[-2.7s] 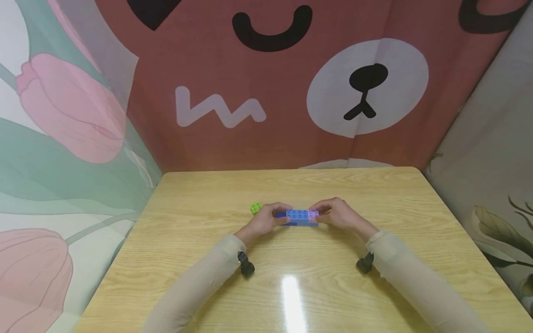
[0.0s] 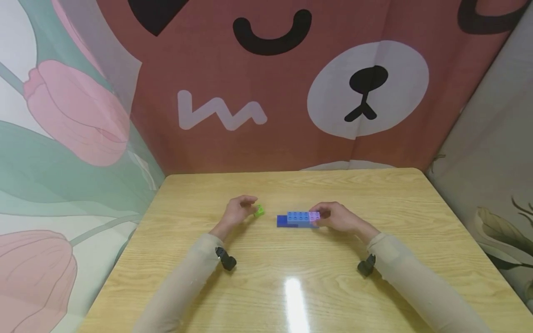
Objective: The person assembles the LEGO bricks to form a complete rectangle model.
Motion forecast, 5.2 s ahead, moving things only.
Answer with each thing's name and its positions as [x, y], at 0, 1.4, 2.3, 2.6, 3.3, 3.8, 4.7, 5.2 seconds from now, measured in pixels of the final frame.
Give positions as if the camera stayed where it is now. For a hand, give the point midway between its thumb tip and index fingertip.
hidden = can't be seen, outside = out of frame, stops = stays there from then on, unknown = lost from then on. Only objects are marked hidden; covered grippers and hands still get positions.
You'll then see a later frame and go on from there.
small green LEGO brick: [259, 211] [260, 209] [273, 212] [278, 214] [282, 217] stops
left hand: [259, 204] [263, 208] [277, 212] [282, 213] [286, 216] stops

